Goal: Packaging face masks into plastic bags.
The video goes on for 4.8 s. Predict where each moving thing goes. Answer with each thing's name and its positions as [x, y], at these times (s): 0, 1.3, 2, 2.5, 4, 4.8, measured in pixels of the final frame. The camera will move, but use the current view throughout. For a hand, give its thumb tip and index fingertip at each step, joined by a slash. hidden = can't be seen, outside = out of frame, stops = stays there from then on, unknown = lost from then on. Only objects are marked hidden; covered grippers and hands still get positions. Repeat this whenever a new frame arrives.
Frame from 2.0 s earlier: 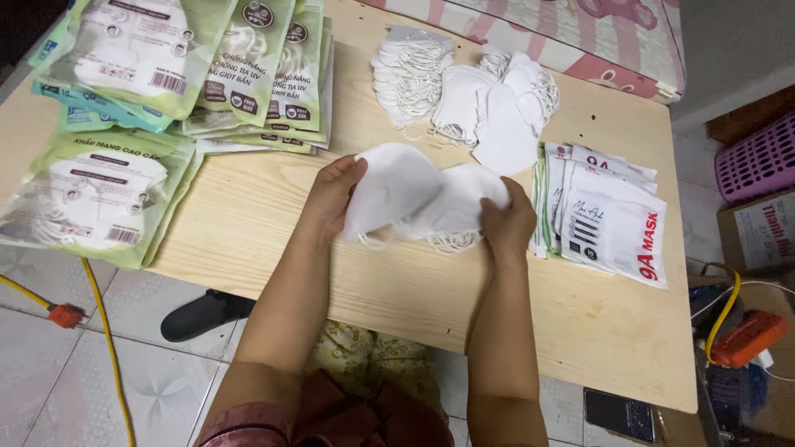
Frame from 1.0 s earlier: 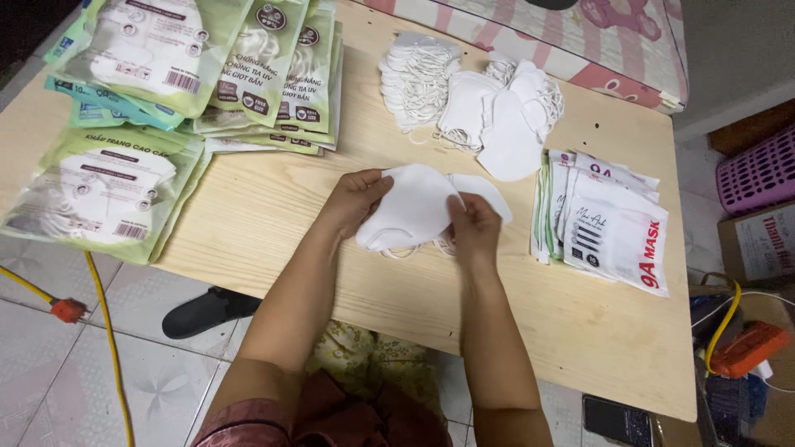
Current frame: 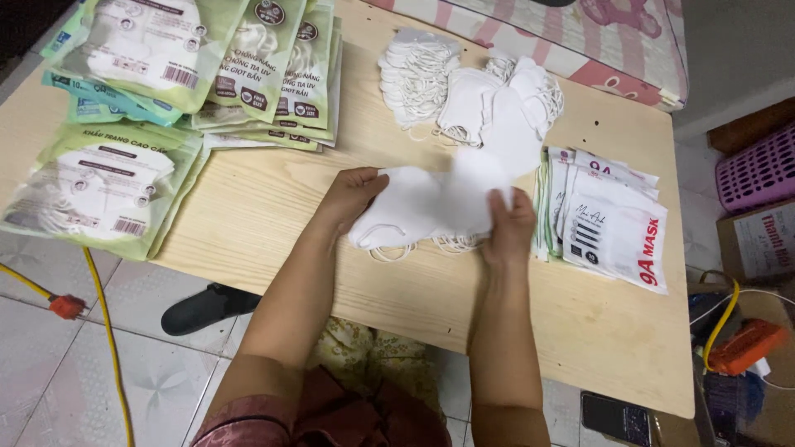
white face mask: hidden [470, 200] [504, 196] [406, 210] hidden hidden
white face mask: hidden hidden hidden [484, 199] [457, 202] [402, 210]
right hand: [494, 191]/[501, 190] [474, 205]/[512, 183] [540, 193]/[541, 193] [447, 196]/[448, 192] [483, 197]/[492, 188] [420, 209]/[421, 201]

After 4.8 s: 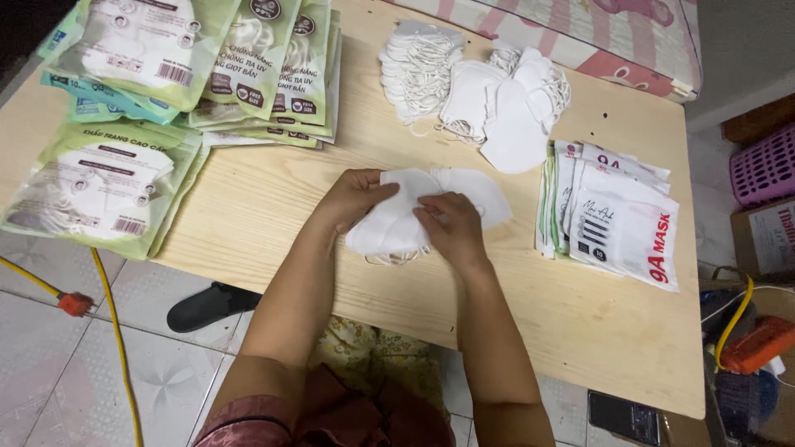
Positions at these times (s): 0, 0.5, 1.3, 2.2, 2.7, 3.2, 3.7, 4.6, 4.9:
stack of white face masks: [395, 216] [396, 194] [395, 200] [401, 214] [395, 198] [389, 192] [391, 199] [392, 194] [388, 188]
white face mask: [479, 195] [479, 195] [469, 203] [409, 205] hidden hidden hidden hidden hidden
white face mask: hidden hidden hidden hidden [463, 203] [464, 203] [497, 178] hidden hidden
left hand: [401, 188]/[403, 182] [375, 167]/[380, 161] [380, 175]/[382, 169] [395, 185]/[400, 177] [378, 171]/[383, 164] [370, 165]/[376, 158] [374, 172]/[378, 166] [370, 169]/[374, 159] [366, 164]/[371, 155]
right hand: [422, 207]/[423, 199] [478, 205]/[510, 187] [496, 208]/[510, 192] [458, 199]/[462, 193] [480, 198]/[491, 192] [484, 206]/[497, 197] [537, 192]/[544, 197] [484, 208]/[511, 196] [485, 207]/[494, 201]

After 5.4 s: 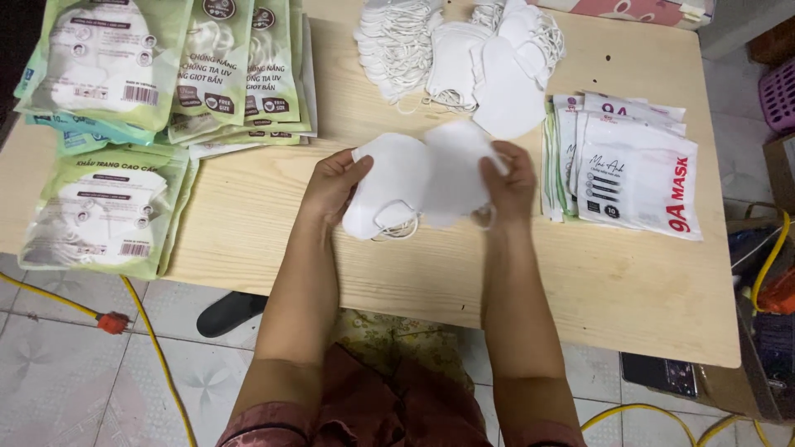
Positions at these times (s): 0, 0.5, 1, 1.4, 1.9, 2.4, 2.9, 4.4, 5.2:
stack of white face masks: [388, 186] [398, 191] [379, 167] [390, 177] [402, 192] [386, 189] [397, 154] [410, 210] [385, 184]
white face mask: [457, 169] [405, 182] hidden hidden hidden hidden hidden hidden hidden
white face mask: hidden hidden [449, 174] [505, 150] [408, 184] hidden hidden hidden hidden
left hand: [376, 159]/[376, 150] [382, 164]/[382, 155] [353, 147]/[356, 135] [364, 155]/[364, 144] [386, 166]/[387, 153] [378, 160]/[372, 139] [394, 151]/[386, 172] [403, 192]/[406, 170] [367, 135]/[376, 145]
right hand: [481, 160]/[496, 142] [441, 170]/[458, 146] [471, 178]/[494, 163] [532, 152]/[546, 146] [439, 172]/[458, 145] [431, 199]/[426, 149] [416, 193]/[431, 164] [433, 196]/[434, 159] [392, 203]/[411, 170]

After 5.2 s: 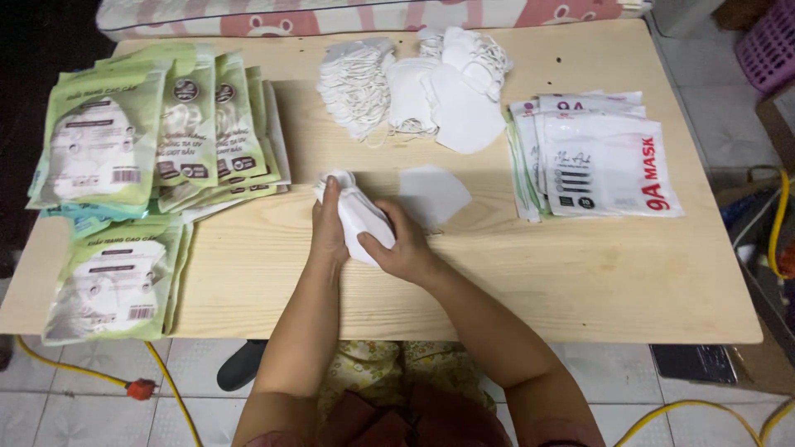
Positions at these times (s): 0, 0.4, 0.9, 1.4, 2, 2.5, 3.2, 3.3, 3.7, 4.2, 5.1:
left hand: [333, 178]/[346, 185] [333, 177]/[359, 193] [333, 175]/[359, 193] [333, 176]/[361, 191] [331, 179]/[368, 187] [334, 177]/[372, 183] stops
right hand: [364, 236]/[375, 202] [379, 222]/[374, 203] [375, 224]/[368, 208] [376, 229]/[375, 205] [384, 218]/[377, 192] [380, 222]/[379, 185] [379, 225]/[378, 190] [380, 222]/[373, 196] [369, 229]/[367, 209] [380, 220]/[369, 208] [368, 230]/[371, 201]

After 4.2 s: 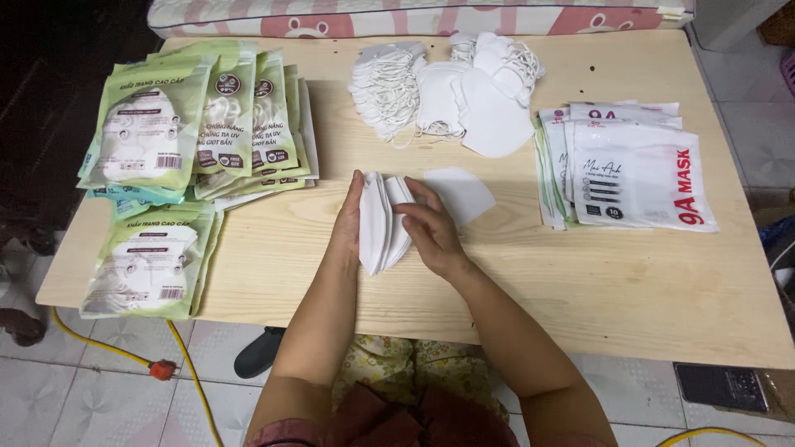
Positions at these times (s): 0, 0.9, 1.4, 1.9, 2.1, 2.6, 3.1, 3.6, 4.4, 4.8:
stack of white face masks: [384, 222] [385, 222] [386, 222] [386, 221] [387, 220] [387, 220] [388, 219] [394, 219] [400, 197] [409, 187]
left hand: [365, 174]/[398, 183] [368, 171]/[400, 181] [369, 173]/[395, 187] [367, 171]/[393, 183] [368, 168]/[401, 178] [367, 171]/[394, 182] [365, 174]/[394, 181] [365, 172]/[375, 181] [398, 196]/[378, 178] [534, 222]/[534, 197]
right hand: [405, 219]/[395, 207] [393, 228]/[397, 200] [402, 222]/[399, 203] [401, 226]/[402, 202] [408, 219]/[406, 188] [395, 232]/[397, 202] [408, 223]/[403, 199] [406, 216]/[415, 199] [411, 203]/[423, 173] [429, 192]/[467, 173]

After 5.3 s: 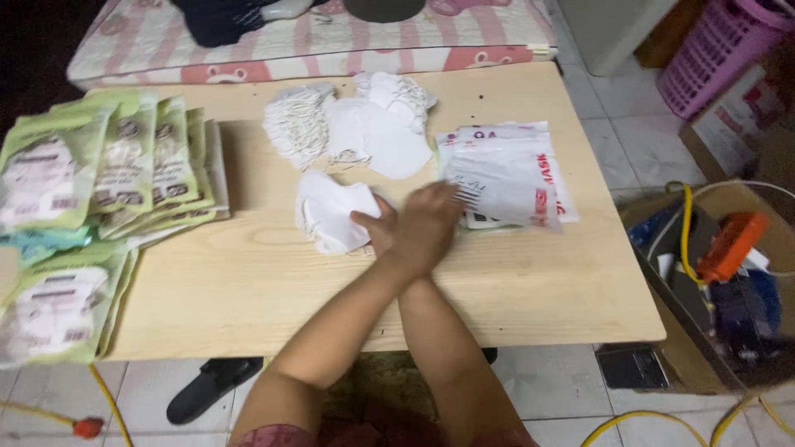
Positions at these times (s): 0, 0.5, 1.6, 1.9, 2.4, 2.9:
stack of white face masks: [335, 212] [379, 203] [389, 260] [391, 262] [396, 266] [371, 303]
white 9A MASK plastic bag: [503, 184] [275, 293] [210, 353] [210, 348] [224, 319] [230, 321]
left hand: [443, 216]/[456, 209] [199, 290]/[217, 267] [310, 367]/[302, 330] [286, 362]/[285, 328] [276, 335]/[278, 321] [295, 328]/[299, 313]
right hand: [347, 210]/[362, 190] [378, 202]/[409, 180] [399, 271]/[414, 247] [401, 271]/[415, 249] [406, 276]/[418, 256] [382, 304]/[390, 277]

